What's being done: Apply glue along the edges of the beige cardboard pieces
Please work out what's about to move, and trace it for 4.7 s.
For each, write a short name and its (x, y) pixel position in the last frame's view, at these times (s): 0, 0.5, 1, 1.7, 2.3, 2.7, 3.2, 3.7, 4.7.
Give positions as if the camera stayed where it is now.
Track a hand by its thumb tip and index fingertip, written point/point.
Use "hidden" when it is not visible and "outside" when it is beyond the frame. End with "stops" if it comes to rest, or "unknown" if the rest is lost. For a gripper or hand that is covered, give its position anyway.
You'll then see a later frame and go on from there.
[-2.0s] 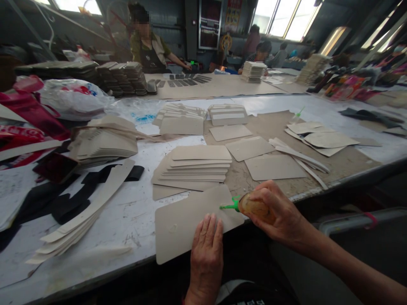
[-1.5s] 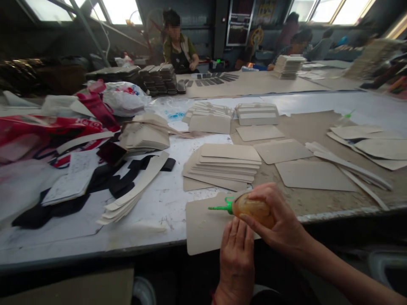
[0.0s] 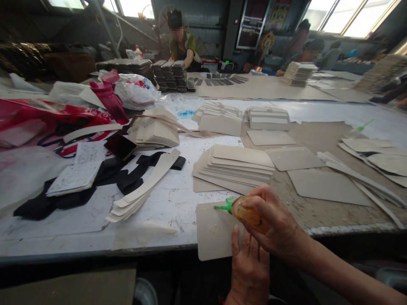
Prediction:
glue bottle with green nozzle: (248, 213) (269, 211) (300, 210) (316, 211) (310, 201) (295, 208) (273, 197) (358, 207) (341, 198)
beige cardboard piece: (224, 230) (228, 228) (236, 226) (235, 227) (235, 228) (235, 229) (233, 229) (228, 188) (221, 143)
beige cardboard piece: (242, 156) (242, 156) (242, 156) (242, 156) (242, 156) (242, 156) (242, 156) (242, 156) (251, 155)
left hand: (264, 249)/(267, 238) (259, 249)/(265, 237) (259, 249)/(265, 235) (255, 247)/(266, 235) (257, 250)/(265, 235) (257, 250)/(265, 236) (251, 248)/(267, 236) unknown
right hand: (248, 214)/(243, 211) (268, 213)/(265, 209) (295, 213)/(295, 208) (312, 213)/(313, 205) (298, 202)/(306, 195) (287, 208)/(293, 202) (273, 191)/(271, 187) (364, 197)/(349, 194) (346, 189)/(335, 191)

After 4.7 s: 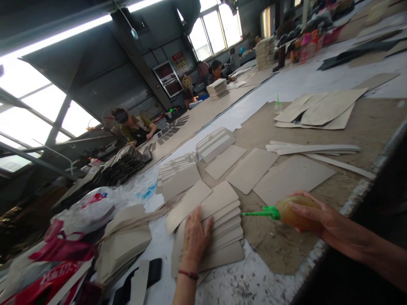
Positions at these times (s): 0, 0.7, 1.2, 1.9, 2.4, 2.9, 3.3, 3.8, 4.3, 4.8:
glue bottle with green nozzle: (298, 213) (297, 248) outside outside outside (262, 288) (296, 273) (285, 269) (291, 273) (264, 290)
beige cardboard piece: (215, 202) (228, 256) (234, 304) outside outside outside outside outside outside outside
left hand: (207, 217)/(199, 206) (244, 290)/(228, 267) outside outside outside outside outside outside outside outside
right hand: (292, 203)/(291, 203) (290, 246)/(291, 224) outside/(243, 298) outside outside (255, 302)/(258, 268) (292, 280)/(288, 260) (282, 273)/(275, 263) (288, 276)/(280, 270) (258, 297)/(256, 272)

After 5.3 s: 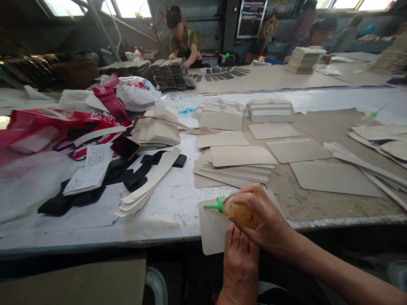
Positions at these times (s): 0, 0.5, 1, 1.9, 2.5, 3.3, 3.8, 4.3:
glue bottle with green nozzle: (239, 210) (250, 207) (247, 209) (294, 202) (322, 201) (268, 202) (285, 200) (285, 203)
beige cardboard piece: (229, 225) (224, 223) (226, 225) (238, 223) (238, 221) (233, 224) (237, 223) (242, 223)
left hand: (252, 245)/(259, 230) (249, 246)/(256, 230) (249, 245)/(256, 232) (244, 245)/(256, 229) (245, 244)/(257, 229) (244, 245)/(257, 230) (244, 244)/(257, 230) (238, 246)/(255, 228)
right hand: (236, 213)/(235, 205) (248, 210)/(246, 206) (246, 211)/(244, 205) (292, 206)/(289, 198) (317, 203)/(317, 196) (263, 206)/(264, 199) (278, 200)/(283, 192) (288, 193)/(279, 190)

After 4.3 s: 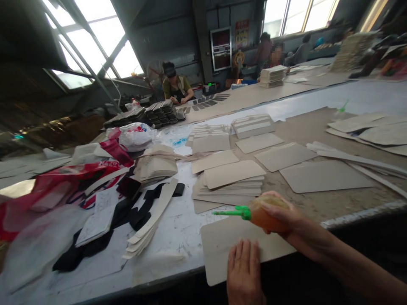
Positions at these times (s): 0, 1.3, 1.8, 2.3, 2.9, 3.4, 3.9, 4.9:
glue bottle with green nozzle: (267, 214) (323, 200) (327, 199) (338, 203) (305, 206) (234, 177) (238, 193) (248, 222)
beige cardboard piece: (242, 243) (149, 217) stops
beige cardboard piece: (234, 173) (234, 173) (235, 172) (237, 176) (249, 217) (241, 226) (242, 226) (234, 228)
left hand: (244, 269)/(256, 245) (171, 214)/(166, 208) (213, 187)/(220, 178) (218, 200)/(227, 190) (229, 262)/(240, 245) (216, 273)/(230, 257) (224, 266)/(234, 248) (230, 267)/(233, 249)
right hand: (264, 205)/(263, 203) (320, 192)/(311, 189) (323, 190)/(316, 187) (335, 195)/(328, 192) (300, 200)/(302, 193) (229, 171)/(235, 170) (233, 193)/(238, 183) (245, 226)/(243, 218)

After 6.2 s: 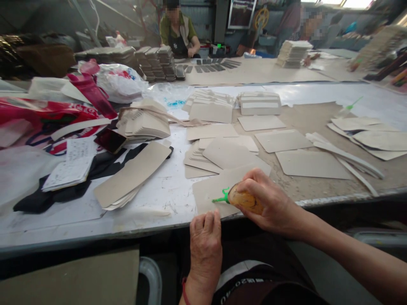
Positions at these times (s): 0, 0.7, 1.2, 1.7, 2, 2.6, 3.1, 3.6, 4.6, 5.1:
glue bottle with green nozzle: (245, 198) (288, 185) (287, 195) (285, 189) (284, 194) (287, 194) (246, 195) (206, 199) (226, 194) (256, 187)
beige cardboard piece: (221, 195) (218, 200) (215, 204) (215, 204) (215, 205) (216, 209) (212, 213) (207, 216) (205, 217) (214, 214)
left hand: (209, 226)/(219, 212) (199, 236)/(205, 223) (226, 220)/(233, 205) (225, 220)/(234, 206) (225, 222)/(234, 207) (224, 226)/(234, 210) (229, 228)/(236, 214) (235, 225)/(236, 213) (233, 229)/(235, 215) (232, 230)/(235, 214)
right hand: (241, 201)/(238, 196) (279, 187)/(288, 175) (282, 196)/(286, 188) (279, 191)/(282, 183) (280, 197)/(282, 189) (281, 196)/(282, 187) (240, 198)/(245, 186) (205, 201)/(200, 196) (226, 196)/(222, 192) (256, 191)/(251, 184)

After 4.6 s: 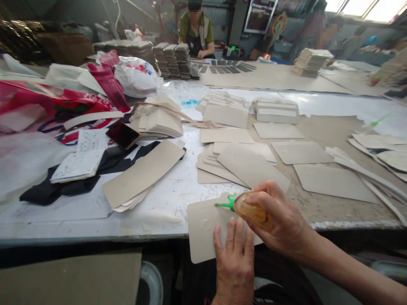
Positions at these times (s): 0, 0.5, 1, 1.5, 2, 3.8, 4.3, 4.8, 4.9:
glue bottle with green nozzle: (252, 210) (284, 205) (311, 203) (293, 204) (254, 206) hidden hidden (325, 196) (331, 195)
beige cardboard piece: (218, 228) (229, 226) (230, 225) (230, 225) (221, 227) hidden outside hidden hidden
left hand: (251, 247)/(252, 231) (248, 247)/(253, 230) (242, 246)/(253, 230) (244, 247)/(253, 230) (248, 248)/(252, 231) unknown
right hand: (250, 212)/(248, 208) (283, 209)/(279, 202) (308, 207)/(308, 199) (289, 205)/(290, 199) (249, 207)/(249, 202) unknown

